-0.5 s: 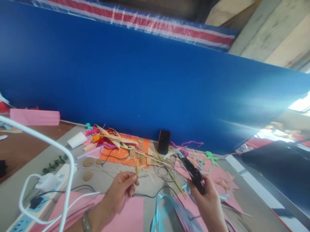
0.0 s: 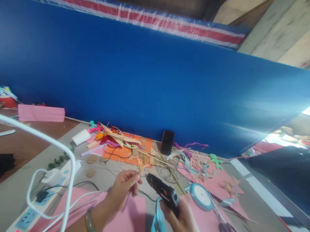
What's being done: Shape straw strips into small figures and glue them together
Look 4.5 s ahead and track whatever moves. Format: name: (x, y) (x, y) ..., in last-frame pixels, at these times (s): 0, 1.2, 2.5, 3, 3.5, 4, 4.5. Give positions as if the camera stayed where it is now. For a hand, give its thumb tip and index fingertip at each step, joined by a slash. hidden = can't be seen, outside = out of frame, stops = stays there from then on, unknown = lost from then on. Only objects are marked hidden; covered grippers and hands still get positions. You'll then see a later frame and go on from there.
black hot glue gun: (164, 191) (157, 188) (158, 189) (158, 189) (199, 187) (173, 174) (176, 177)
small folded straw figure: (142, 169) (142, 170) (143, 170) (143, 170) (142, 169) (143, 170) (146, 175)
left hand: (141, 174)/(140, 182) (140, 176)/(140, 181) (140, 176)/(140, 181) (141, 177)/(140, 182) (140, 176)/(139, 181) (141, 176)/(141, 184) (144, 182)/(143, 188)
right hand: (161, 199)/(159, 200) (155, 193)/(162, 212) (155, 194)/(163, 213) (155, 194)/(160, 211) (189, 194)/(187, 191) (177, 183)/(176, 175) (154, 184)/(152, 182)

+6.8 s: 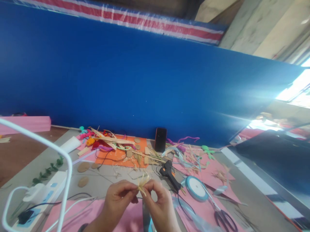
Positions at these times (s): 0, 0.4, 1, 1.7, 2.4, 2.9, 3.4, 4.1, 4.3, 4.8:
small folded straw figure: (142, 185) (142, 186) (141, 194) (146, 205) (145, 204) (145, 193) (143, 184) (128, 169) (125, 165) (123, 162)
left hand: (138, 190)/(139, 194) (136, 190)/(138, 194) (138, 194)/(137, 199) (139, 202)/(140, 202) (137, 202)/(139, 206) (139, 197)/(139, 204) (139, 191)/(139, 195) (130, 177)/(127, 186) (125, 174)/(125, 178) (122, 174)/(123, 176)
right hand: (142, 187)/(144, 197) (139, 191)/(140, 197) (139, 194)/(142, 201) (143, 203)/(145, 207) (142, 202)/(148, 210) (141, 196)/(146, 204) (140, 190)/(142, 197) (126, 191)/(127, 196) (141, 180)/(139, 184) (163, 152)/(160, 156)

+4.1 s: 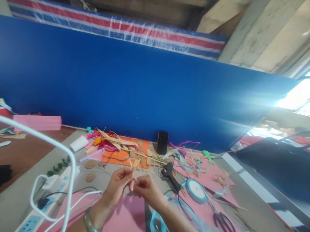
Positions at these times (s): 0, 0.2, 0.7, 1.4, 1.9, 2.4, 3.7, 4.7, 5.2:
small folded straw figure: (134, 166) (131, 162) (130, 160) (142, 178) (146, 190) (145, 185) (135, 167) (135, 168) (135, 163)
left hand: (136, 172)/(133, 181) (131, 170)/(131, 174) (129, 169)/(129, 172) (137, 180)/(137, 184) (137, 188)/(139, 189) (136, 187)/(139, 187) (134, 175)/(134, 180) (134, 174)/(135, 180) (134, 172)/(134, 176)
right hand: (131, 187)/(131, 191) (144, 178)/(142, 182) (165, 154)/(162, 157) (147, 167)/(142, 165) (154, 165)/(156, 177) (150, 162)/(149, 166) (155, 157)/(159, 163) (141, 174)/(145, 180) (167, 164)/(176, 168)

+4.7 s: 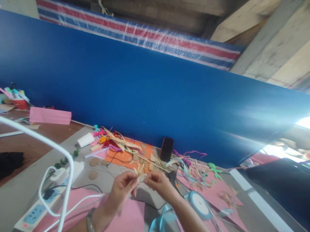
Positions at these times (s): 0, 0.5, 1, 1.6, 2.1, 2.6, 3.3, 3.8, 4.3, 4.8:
small folded straw figure: (139, 172) (139, 167) (137, 161) (125, 153) (125, 154) (127, 158) (130, 158) stops
left hand: (138, 178)/(138, 184) (137, 176)/(137, 180) (136, 167)/(136, 169) (126, 159)/(125, 164) (125, 159)/(125, 163) (127, 163)/(126, 165) (129, 166)/(128, 167) (129, 166)/(128, 169) stops
right hand: (144, 179)/(147, 185) (171, 172)/(180, 177) (154, 175)/(152, 173) (132, 183)/(126, 178) (134, 192)/(130, 181) (127, 175)/(127, 165) (128, 172)/(129, 163) (137, 190)/(136, 182) (136, 192)/(135, 189) (146, 180)/(142, 180)

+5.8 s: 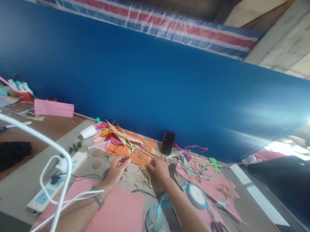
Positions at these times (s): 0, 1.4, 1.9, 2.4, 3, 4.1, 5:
bunch of straw scraps: (146, 175) (146, 175) (146, 175) (146, 175) (144, 172) (152, 169) (263, 206)
right hand: (150, 162)/(153, 164) (156, 163)/(155, 166) (151, 162)/(153, 164) (145, 148)/(144, 149) (139, 184)/(143, 169) (149, 169)/(150, 169) (254, 198)/(262, 209)

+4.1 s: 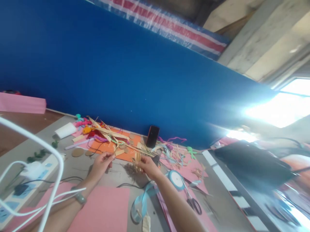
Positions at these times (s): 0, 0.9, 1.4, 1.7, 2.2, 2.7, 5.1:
bunch of straw scraps: (138, 162) (224, 180) (213, 184) stops
right hand: (135, 163)/(136, 163) (218, 175)/(223, 183) (222, 171)/(224, 170) unknown

